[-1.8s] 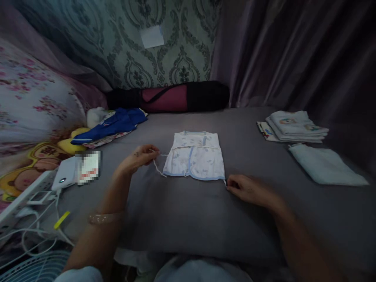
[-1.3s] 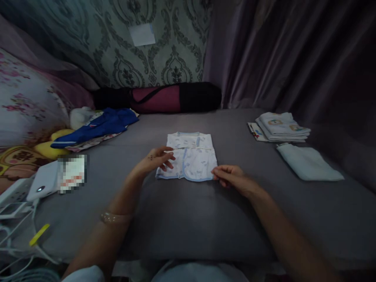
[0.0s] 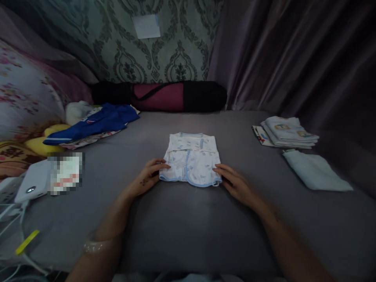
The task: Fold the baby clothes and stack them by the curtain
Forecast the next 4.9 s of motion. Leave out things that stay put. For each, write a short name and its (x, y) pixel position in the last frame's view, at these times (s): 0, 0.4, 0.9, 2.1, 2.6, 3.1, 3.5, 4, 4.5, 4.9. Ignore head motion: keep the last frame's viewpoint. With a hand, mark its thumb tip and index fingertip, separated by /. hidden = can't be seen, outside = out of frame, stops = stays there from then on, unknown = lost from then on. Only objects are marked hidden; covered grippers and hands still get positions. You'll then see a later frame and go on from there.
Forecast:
white baby shirt with blue trim: (192, 160) (191, 159) (193, 168) (193, 153) (192, 153) (194, 152) (193, 153) (190, 153) (191, 153) (194, 154)
left hand: (163, 174)/(170, 169) (163, 172)/(169, 170) (160, 182)/(167, 180) (169, 140)/(170, 136) (175, 143)/(175, 138) (188, 156)/(185, 146) (186, 156)/(180, 144) (178, 152)/(174, 145) (171, 156)/(169, 149) (170, 156)/(169, 149)
right hand: (223, 181)/(213, 171) (225, 179)/(214, 173) (229, 189)/(221, 188) (217, 144)/(215, 140) (207, 147)/(205, 142) (192, 159)/(187, 150) (203, 155)/(200, 146) (202, 151)/(202, 142) (201, 153)/(201, 145) (183, 155)/(184, 146)

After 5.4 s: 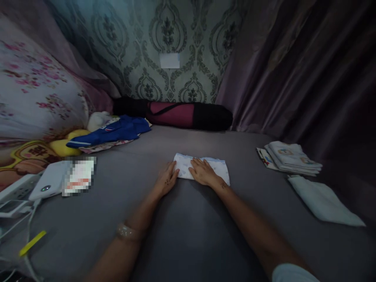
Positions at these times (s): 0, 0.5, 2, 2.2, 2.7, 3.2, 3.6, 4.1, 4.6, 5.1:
left hand: (177, 170)/(177, 162) (175, 168)/(176, 162) (178, 169)/(179, 162) (192, 169)/(194, 163) (194, 167)/(190, 160) (179, 162)/(174, 159) (179, 162)/(173, 163) (179, 163)/(175, 164) (180, 160)/(177, 160) (178, 165)/(176, 165)
right hand: (189, 167)/(190, 160) (180, 167)/(183, 159) (192, 171)/(193, 161) (199, 173)/(199, 163) (204, 171)/(204, 163) (209, 169)/(210, 161) (222, 165)/(219, 157) (224, 167)/(228, 173) (221, 167)/(222, 169) (222, 169)/(224, 170)

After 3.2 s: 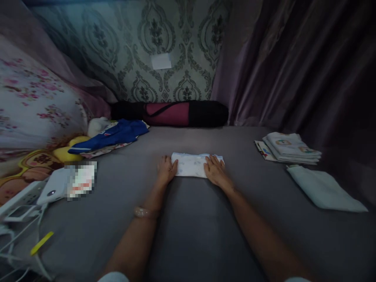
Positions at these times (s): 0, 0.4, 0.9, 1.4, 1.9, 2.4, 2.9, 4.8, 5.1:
left hand: (175, 161)/(171, 158) (175, 161)/(170, 163) (175, 162)/(172, 163) (176, 159)/(173, 159) (174, 164)/(172, 164) (191, 167)/(192, 160) (187, 168)/(179, 159) (195, 167)/(195, 161) (195, 169)/(195, 162)
right hand: (205, 165)/(206, 158) (218, 160)/(215, 153) (220, 162)/(225, 168) (217, 162)/(219, 165) (218, 165)/(221, 165) (199, 166)/(196, 160) (200, 168)/(201, 160) (214, 163)/(214, 163) (216, 164)/(214, 159)

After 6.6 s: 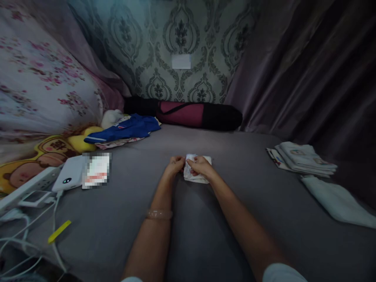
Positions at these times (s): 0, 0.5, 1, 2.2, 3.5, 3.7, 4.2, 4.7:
white baby shirt with blue trim: (198, 169) (198, 168) (197, 168) (196, 169) (199, 169) (200, 170) (204, 168) (208, 161)
left hand: (186, 158)/(187, 163) (193, 165)/(188, 153) (192, 165)/(192, 160) (180, 157)/(183, 156) (191, 165)/(187, 167) (193, 165)/(188, 169) (203, 163)/(199, 164) (213, 155)/(209, 158)
right hand: (187, 160)/(189, 163) (206, 158)/(203, 156) (203, 171)/(203, 160) (192, 164)/(195, 156) (212, 160)/(206, 158) (213, 160)/(207, 158) (215, 159)/(211, 159) (217, 150)/(207, 155)

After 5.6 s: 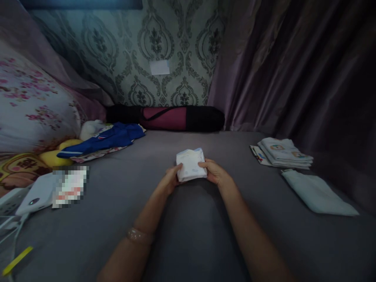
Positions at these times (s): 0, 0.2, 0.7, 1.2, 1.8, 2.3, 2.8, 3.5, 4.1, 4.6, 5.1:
white baby shirt with blue trim: (192, 164) (192, 166) (194, 167) (192, 167) (193, 168) (193, 168) (194, 169) (189, 170) (180, 165) (186, 167) (236, 182)
left hand: (183, 163)/(186, 166) (185, 171)/(185, 166) (189, 171)/(183, 164) (180, 165)/(179, 163) (175, 166)/(177, 164) (171, 166)/(174, 162) (173, 167)/(173, 163) unknown
right hand: (198, 167)/(193, 160) (200, 170)/(195, 164) (202, 170)/(201, 165) (189, 158)/(190, 152) (188, 166)/(192, 159) (178, 164)/(181, 156) (178, 167)/(180, 159) (198, 168)/(199, 161) (198, 161)/(194, 164) (200, 166)/(199, 165) (249, 177)/(246, 171)

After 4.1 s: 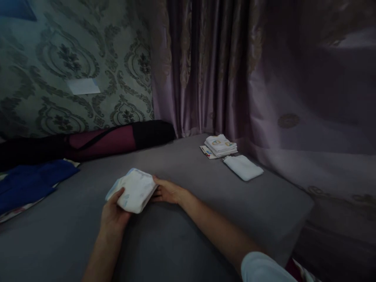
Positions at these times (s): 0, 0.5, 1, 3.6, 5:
white baby shirt with blue trim: (133, 190) (141, 189) (193, 182) hidden hidden
blue garment with white stripe: (29, 184) (29, 184) (29, 184) (29, 184) outside
left hand: (128, 190)/(127, 181) (135, 188)/(135, 180) (136, 194)/(137, 191) (37, 213)/(40, 206) (39, 148)/(32, 153)
right hand: (152, 177)/(150, 182) (156, 182)/(155, 181) (201, 174)/(199, 169) (189, 195)/(188, 183) (187, 197)/(187, 187)

